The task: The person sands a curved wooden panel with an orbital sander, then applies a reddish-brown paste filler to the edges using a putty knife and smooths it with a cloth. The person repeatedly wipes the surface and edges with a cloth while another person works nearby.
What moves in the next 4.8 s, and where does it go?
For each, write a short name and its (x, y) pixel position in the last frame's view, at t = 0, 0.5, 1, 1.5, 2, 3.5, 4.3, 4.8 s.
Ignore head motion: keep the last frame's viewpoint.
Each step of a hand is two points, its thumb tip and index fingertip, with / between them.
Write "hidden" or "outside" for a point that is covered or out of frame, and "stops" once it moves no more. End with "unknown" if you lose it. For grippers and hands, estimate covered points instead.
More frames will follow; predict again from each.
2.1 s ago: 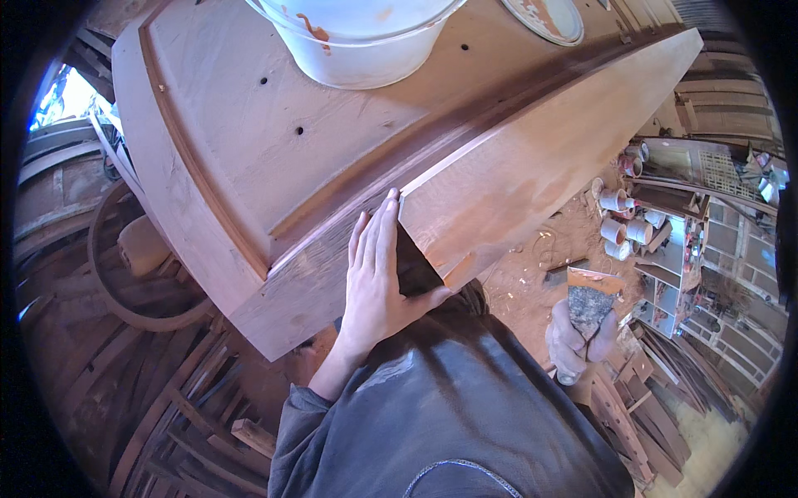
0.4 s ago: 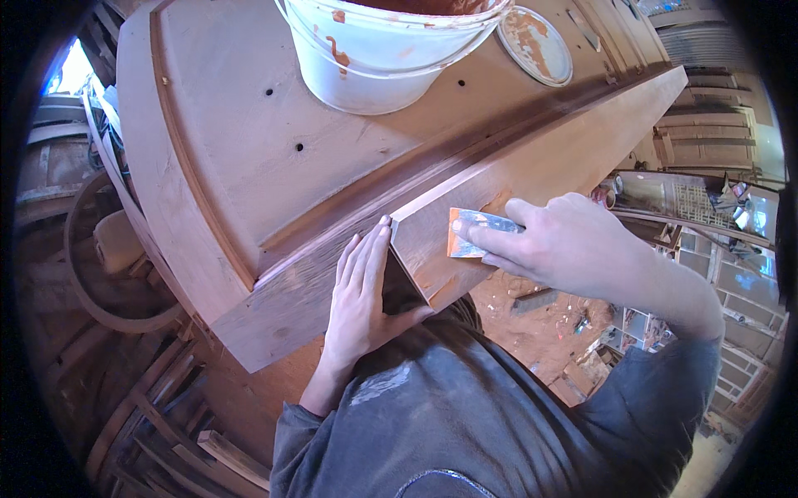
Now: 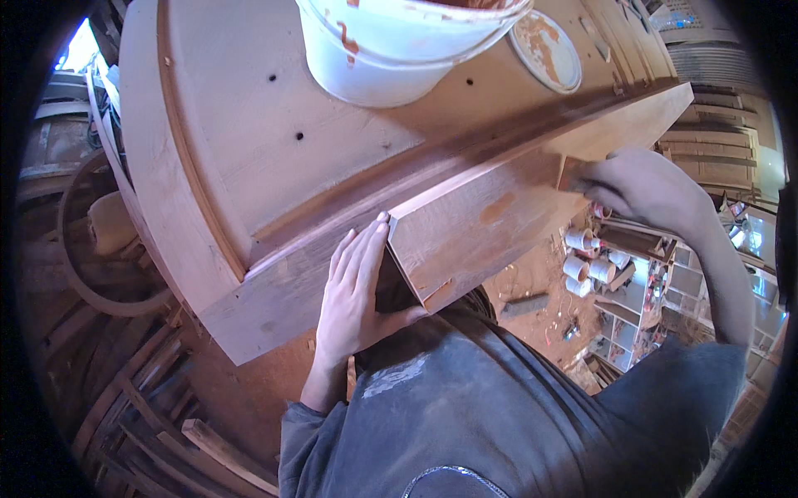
metal putty knife: (577, 176) (587, 252) (522, 265) (535, 269) (518, 300) (339, 285) (418, 324) (416, 312)
left hand: (427, 313)/(381, 222) (413, 311)/(366, 221) (404, 299)/(355, 219) (398, 296)/(348, 221) (403, 327)/(326, 222) (242, 313)/(216, 286) (255, 296)/(224, 280) (256, 301)/(227, 286)
right hand: (587, 195)/(571, 168) (591, 250)/(568, 246) (530, 268)/(501, 271) (549, 265)/(521, 270) (526, 294)/(508, 307) (341, 287)/(339, 309) (431, 341)/(424, 308) (435, 330)/(421, 296)

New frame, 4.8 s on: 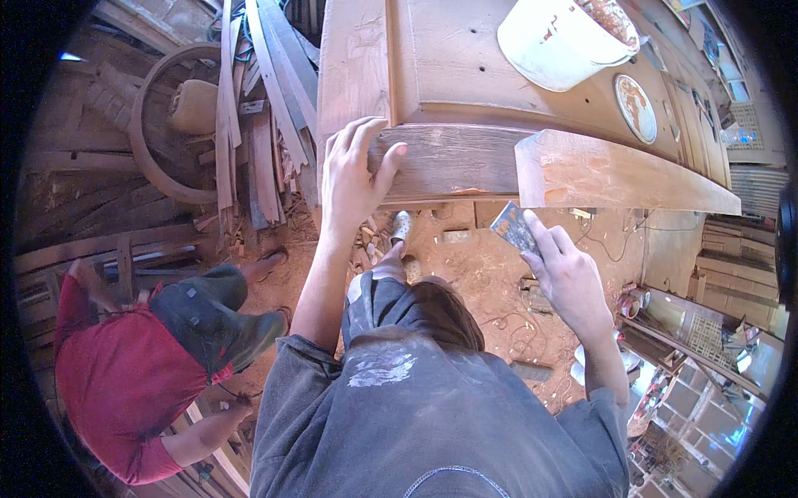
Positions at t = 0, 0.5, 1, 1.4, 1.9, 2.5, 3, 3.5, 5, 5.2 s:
metal putty knife: (516, 232) (495, 213) (499, 188) (645, 31) (667, 151) (576, 216) (636, 55) (627, 32) stops
left hand: (400, 146)/(380, 122) (389, 140)/(374, 122) (382, 139)/(367, 124) (373, 144)/(361, 128) (387, 151)/(369, 138) (386, 155)/(368, 138) (381, 151)/(365, 136) (381, 154)/(366, 139) (460, 173)/(427, 188) (629, 280)/(610, 253)
right hand: (524, 257)/(528, 216) (505, 238)/(509, 201) (521, 204)/(528, 155) (665, 67)/(662, 43) (666, 163)/(665, 175) (588, 209)/(599, 228) (643, 77)/(634, 81) (658, 82)/(645, 41) (649, 247)/(661, 246) (542, 315)/(546, 307)

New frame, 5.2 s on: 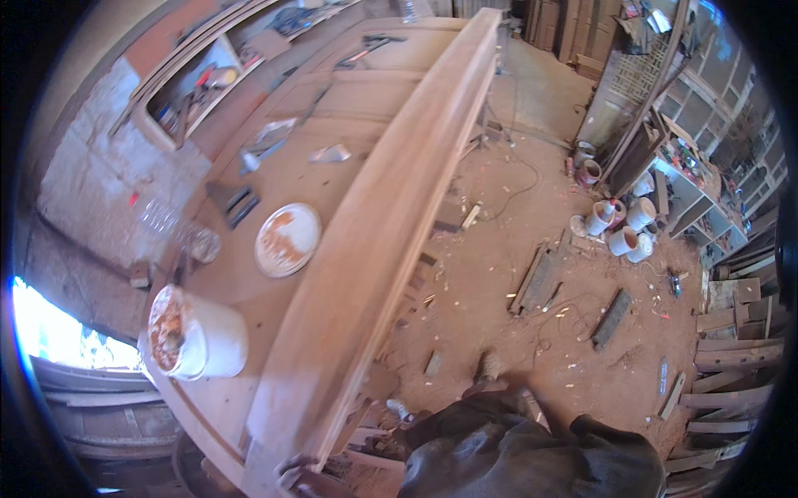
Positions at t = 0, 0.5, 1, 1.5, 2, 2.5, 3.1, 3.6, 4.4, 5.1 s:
round sanding disc: hidden hidden hidden hidden hidden (503, 1) (485, 35) (474, 61) (495, 81) (538, 129)
left hand: (307, 484)/(305, 465) (520, 339)/(511, 334) (525, 226)/(517, 223) (537, 54)/(532, 52) (569, 11)/(571, 7) (538, 1)/outside (544, 9)/(545, 9) (551, 3)/(549, 3) (584, 69)/(582, 72) (587, 164)/(585, 163)
right hand: (490, 381)/(491, 366) (570, 325)/(565, 329) (558, 219)/(559, 211) (558, 130)/(557, 125) (560, 83)/(559, 85) (539, 65)/(538, 69) (486, 59)/(486, 58) (466, 71)/(463, 75) (533, 107)/(533, 112) (511, 135)/(510, 151)

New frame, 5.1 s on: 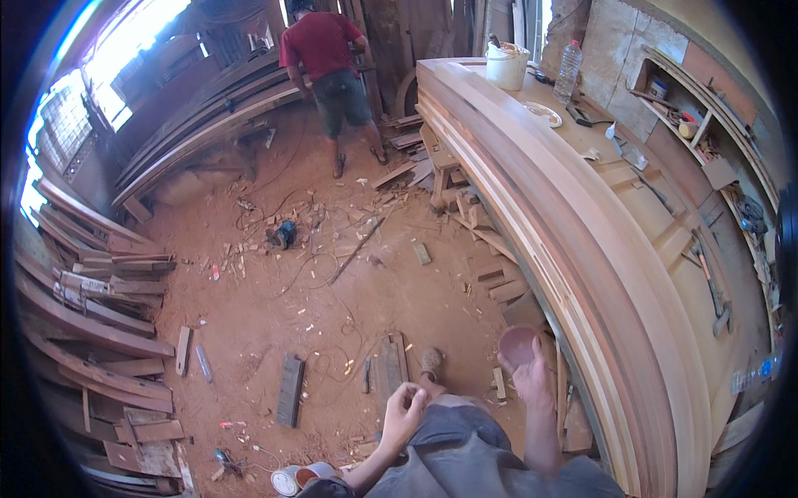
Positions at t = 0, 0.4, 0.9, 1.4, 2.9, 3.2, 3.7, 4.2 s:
round sanding disc: (519, 346) (530, 146) (526, 137) (492, 105) (450, 59) (452, 68) (449, 70) (455, 59)
left hand: (420, 391)/(422, 396) (356, 240)/(362, 246) (339, 149)/(341, 154) (381, 97)/(381, 102) (436, 85)/(460, 74) stops
right hand: (537, 338)/(521, 333) (524, 144)/(527, 128) (514, 128)/(524, 124) (480, 108)/(493, 100) (454, 82)/(465, 86) (462, 81)/(473, 84) (462, 79)/(472, 82) (454, 75)/(464, 79)

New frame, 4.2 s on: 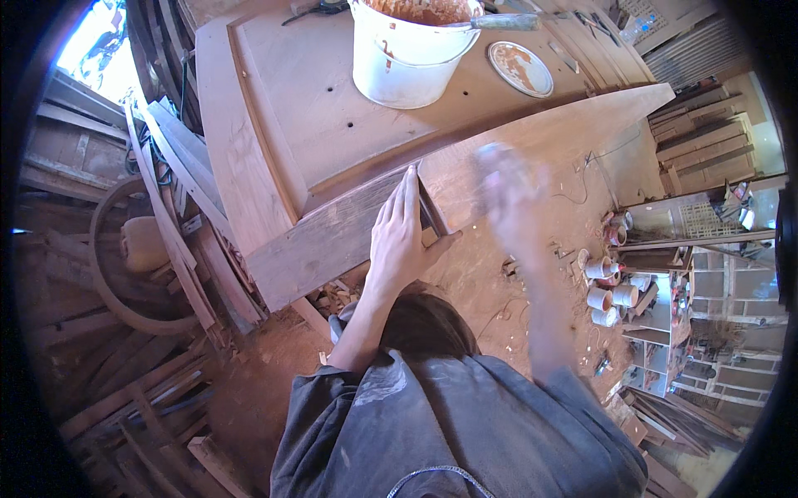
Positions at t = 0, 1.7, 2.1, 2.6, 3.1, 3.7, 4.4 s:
round sanding disc: (499, 171) (470, 218) (446, 199) (461, 226) (464, 204) (454, 206) (496, 164)
left hand: (452, 238)/(406, 172) (448, 238)/(405, 171) (441, 239)/(405, 172) (451, 238)/(383, 168) (459, 252)/(404, 173) (441, 241)/(405, 175) (444, 239)/(401, 172)
right hand: (483, 186)/(477, 163) (470, 240)/(464, 209) (454, 239)/(438, 209) (463, 252)/(451, 228) (476, 240)/(452, 214) (444, 233)/(438, 197) (473, 199)/(469, 167)

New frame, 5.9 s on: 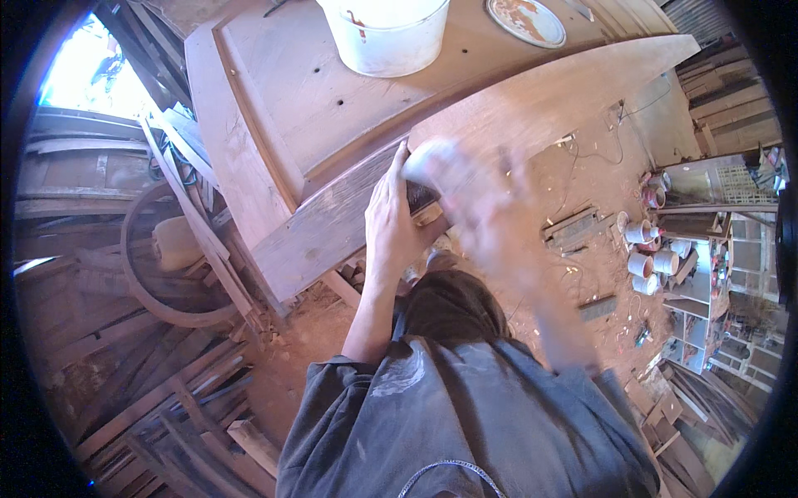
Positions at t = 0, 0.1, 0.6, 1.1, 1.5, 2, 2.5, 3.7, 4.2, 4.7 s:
round sanding disc: (433, 163) (519, 116) (476, 159) (541, 107) (452, 176) (574, 214) (574, 244) (659, 233) (660, 238) (670, 227)
left hand: (455, 208)/(401, 145) (455, 207)/(402, 145) (451, 209)/(399, 149) (449, 211)/(396, 152) (452, 214)/(402, 151) (426, 268)/(375, 201) (502, 221)/(500, 130) (586, 109)/(576, 73) (619, 94)/(609, 57) (630, 27)/(626, 18)
right hand: (475, 180)/(466, 147) (490, 162)/(484, 129) (558, 131)/(544, 104) (563, 109)/(555, 88) (515, 160)/(504, 136) (590, 239)/(575, 212) (600, 256)/(593, 251) (675, 240)/(664, 236) (675, 246)/(664, 240) (682, 230)/(672, 228)

